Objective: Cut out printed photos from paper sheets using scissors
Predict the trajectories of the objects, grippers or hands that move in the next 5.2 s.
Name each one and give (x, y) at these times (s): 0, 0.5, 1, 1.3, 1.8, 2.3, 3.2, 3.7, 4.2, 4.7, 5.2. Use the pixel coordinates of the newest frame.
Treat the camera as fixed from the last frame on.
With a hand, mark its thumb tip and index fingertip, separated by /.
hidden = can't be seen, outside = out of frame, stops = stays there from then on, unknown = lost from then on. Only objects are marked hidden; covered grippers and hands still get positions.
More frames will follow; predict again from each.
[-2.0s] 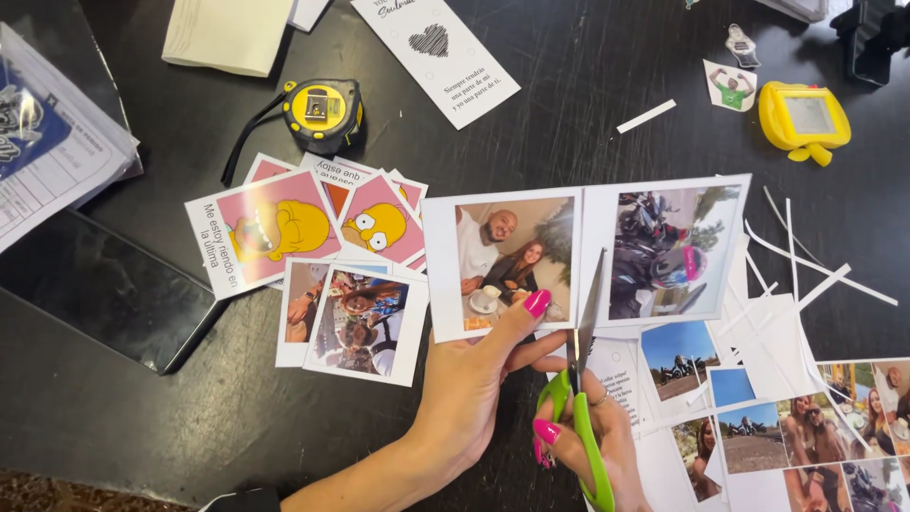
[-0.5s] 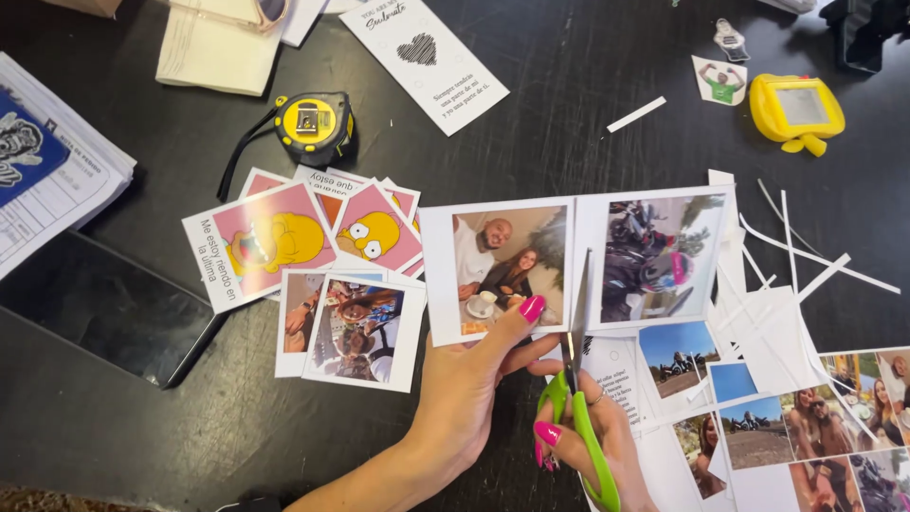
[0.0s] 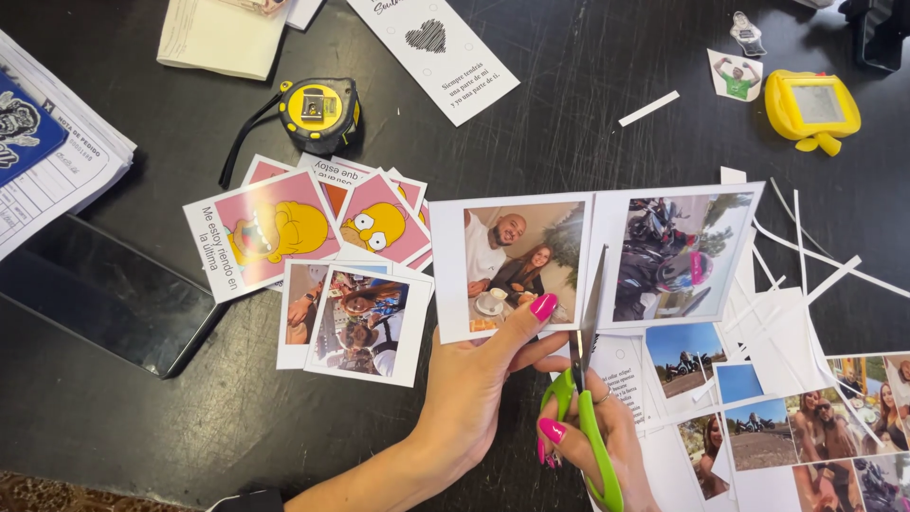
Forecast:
green-handled scissors: (580, 374) (581, 375) (578, 376) (578, 375) (580, 379) (579, 381) (596, 385) (594, 385) (594, 383) (672, 332) (778, 334)
photo of a couple at a cafe table: (510, 266) (511, 268) (516, 272) (516, 272) (520, 276) (519, 275) (542, 297) (539, 299) (538, 302) (547, 303) (602, 336)
photo of a motorcycle with a pink helmet: (673, 256) (674, 257) (680, 261) (682, 260) (684, 265) (676, 261) (693, 290) (679, 288) (672, 288) (616, 246) (616, 246)
left hand: (548, 305)/(529, 265) (547, 307)/(534, 271) (543, 308)/(538, 282) (547, 311)/(542, 289) (547, 313)/(539, 284) (548, 316)/(538, 283) (570, 339)/(558, 341) (572, 339)/(558, 338) (574, 341)/(563, 331) (587, 346)/(574, 307) (586, 339)/(573, 338)
right hand: (546, 425)/(539, 369) (545, 423)/(540, 373) (538, 411)/(535, 382) (537, 410)/(536, 386) (542, 412)/(537, 394) (540, 413)/(538, 398) (558, 411)/(560, 392) (553, 411)/(555, 393) (555, 406)/(555, 392) (588, 369)/(622, 324) (727, 332)/(749, 284)

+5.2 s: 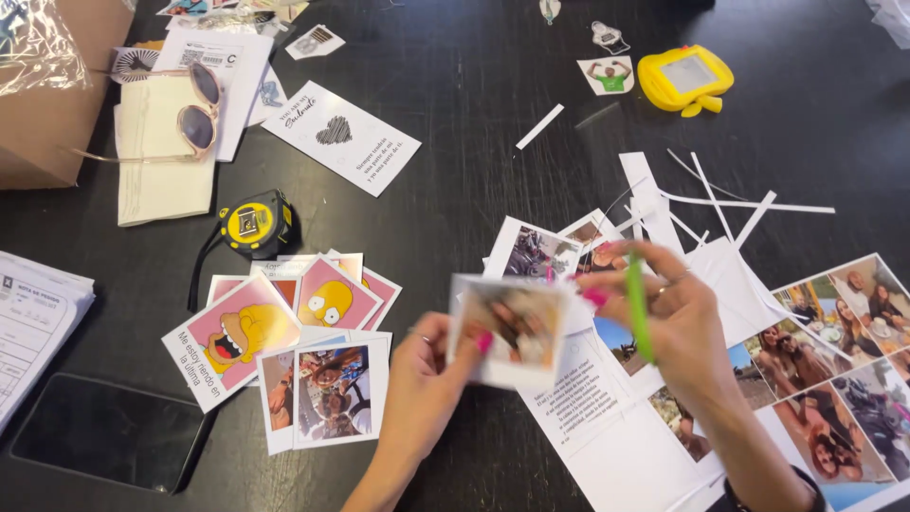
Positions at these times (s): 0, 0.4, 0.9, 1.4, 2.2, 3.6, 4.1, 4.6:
green-handled scissors: (636, 284) (563, 348) (571, 336) (566, 337) (577, 334) (735, 283) (641, 324) (617, 333)
photo of a couple at a cafe table: (509, 331) (484, 322) (512, 338) (511, 335) (517, 329) (335, 376) stops
photo of a motorcycle with a pink helmet: (533, 256) (533, 256) (533, 256) (533, 256) (533, 256) (544, 199) (506, 239) (526, 218)
left hand: (484, 338)/(478, 341) (469, 339)/(446, 305) (482, 347)/(471, 313) (480, 345)/(469, 308) (478, 342)/(473, 308) (520, 204)/(509, 194) (571, 285)/(575, 277) (589, 262)/(596, 258)
right hand: (596, 296)/(604, 251) (535, 397)/(528, 366) (536, 378)/(533, 344) (529, 380)/(528, 343) (545, 388)/(535, 342) (702, 327)/(684, 286) (615, 380)/(597, 332) (589, 382)/(577, 343)

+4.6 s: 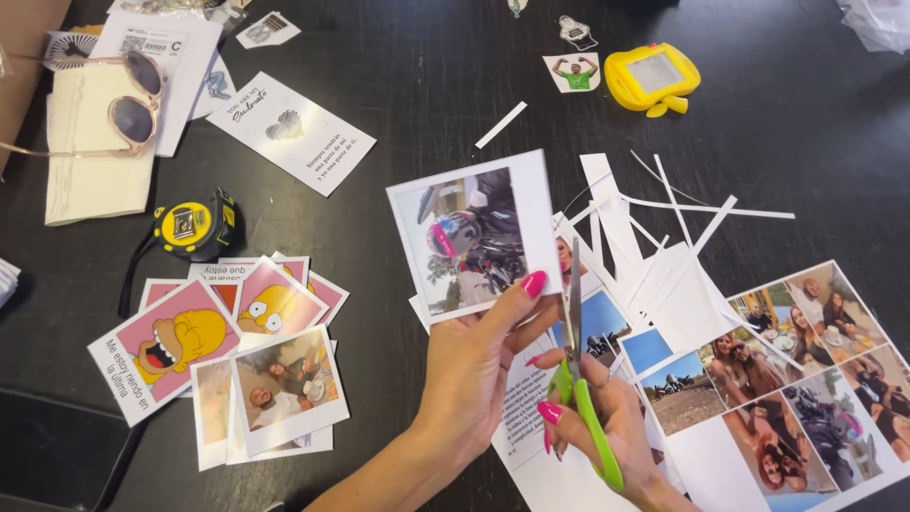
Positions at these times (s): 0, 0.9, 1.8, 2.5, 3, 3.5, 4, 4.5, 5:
green-handled scissors: (573, 356) (582, 361) (583, 356) (603, 353) (606, 352) (605, 351) (612, 351) stops
photo of a motorcycle with a pink helmet: (473, 238) (485, 242) (492, 240) (530, 262) (537, 266) (536, 267) (551, 278) (552, 279) (557, 282)
left hand: (536, 288)/(547, 282) (542, 294)/(541, 278) (548, 296)/(546, 283) (585, 316)/(581, 311) (586, 321)/(581, 319) (586, 322)/(578, 320) (597, 332)/(599, 328) (599, 335)/(592, 331) (602, 340)/(598, 329)
right hand: (541, 409)/(533, 364) (546, 403)/(539, 374) (553, 397)/(545, 375) (560, 394)/(561, 364) (570, 393)/(565, 366) (571, 391)/(564, 370) (578, 394)/(571, 375) (574, 386)/(564, 362) (574, 386)/(572, 378)

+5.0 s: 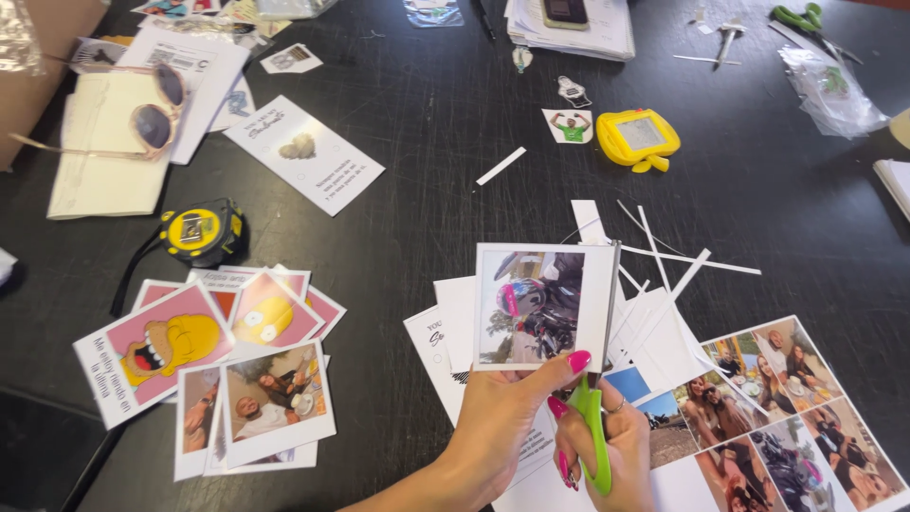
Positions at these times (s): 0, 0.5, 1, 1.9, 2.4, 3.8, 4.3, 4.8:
green-handled scissors: (594, 375) (632, 360) (639, 388) outside outside (802, 494) (636, 429) (711, 314)
photo of a motorcycle with a pink helmet: (545, 306) (522, 331) (273, 412) (231, 387) stops
Soulmate sheet with three photos and a heart: (543, 428) (543, 428) (543, 428) (543, 428) (543, 428) (497, 388) (517, 380) (548, 367)
photo collage sheet: (745, 434) (745, 434) (745, 434) (745, 434) (800, 442) (810, 425) stops
blank white paper square: (456, 313) (456, 313) (456, 313) (503, 335) (593, 352) stops
left hand: (584, 357)/(580, 349) (550, 423)/(542, 387) outside/(194, 429) (489, 335)/(466, 292) (557, 375)/(556, 296) outside unknown
right hand: (554, 407)/(552, 399) (609, 391)/(602, 360) (609, 437)/(592, 372) outside outside/(734, 509) outside/(762, 468) (638, 485)/(594, 449) (646, 389)/(663, 289)

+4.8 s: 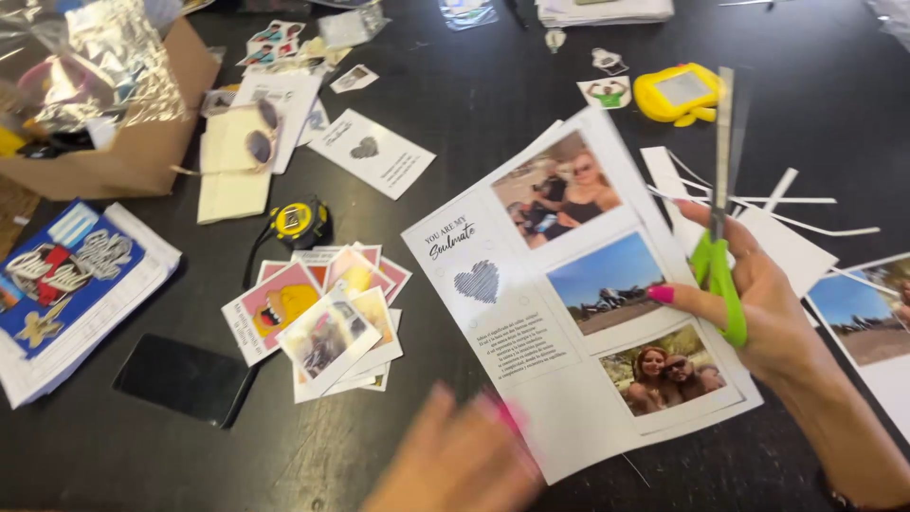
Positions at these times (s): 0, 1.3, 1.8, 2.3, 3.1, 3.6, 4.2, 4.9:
green-handled scissors: (717, 225) hidden hidden (598, 426) (567, 331) stops
Soulmate sheet with three photos and a heart: (576, 296) (500, 332) (528, 322) (418, 107) (497, 97) (510, 98) (510, 100) (517, 101)
left hand: (507, 506)/(509, 431) (396, 393)/(419, 367) (467, 350)/(472, 340) (414, 254)/(386, 232) (431, 218)/(407, 203) (445, 218)/(421, 201) stops

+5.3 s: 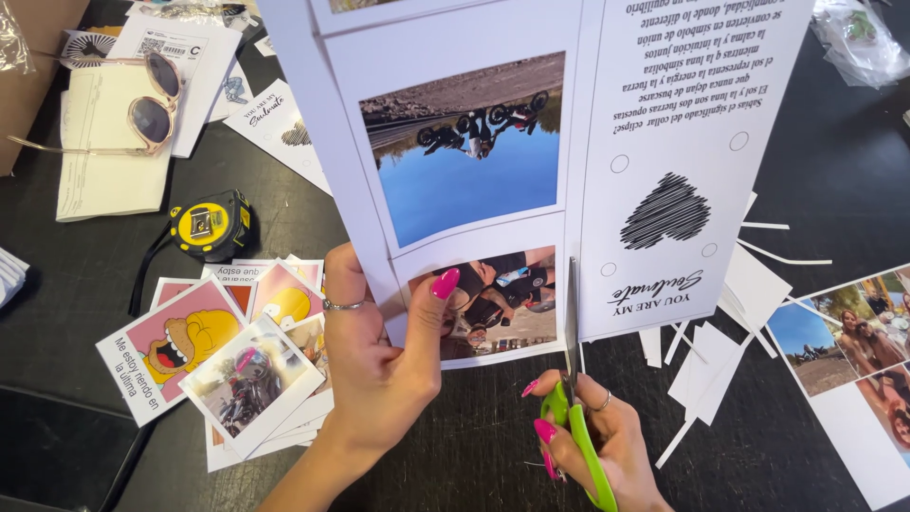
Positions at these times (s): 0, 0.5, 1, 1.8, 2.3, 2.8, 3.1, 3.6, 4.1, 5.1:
green-handled scissors: (572, 384) (572, 384) (573, 382) (588, 387) (588, 399) (582, 399) (582, 404) (603, 363) (619, 372) (621, 412)
Soulmate sheet with three photos and a heart: (540, 114) (541, 113) (543, 107) (608, 138) (616, 150) (611, 153) (607, 156) (578, 139) (617, 175) (655, 187)
left hand: (442, 282)/(405, 258) (443, 284)/(405, 258) (440, 281)/(407, 257) (473, 304)/(450, 268) (480, 310)/(459, 282) (477, 310)/(456, 280) (474, 311)/(454, 278) (456, 285)/(440, 251) (504, 314)/(489, 279) (517, 327)/(507, 295)
right hand: (547, 429)/(535, 394) (544, 425)/(535, 393) (542, 421)/(537, 399) (537, 419)/(540, 400) (544, 416)/(538, 382) (541, 415)/(535, 384) (538, 415)/(538, 409) (575, 443)/(550, 394) (570, 372)/(568, 311) (563, 387)/(584, 320)

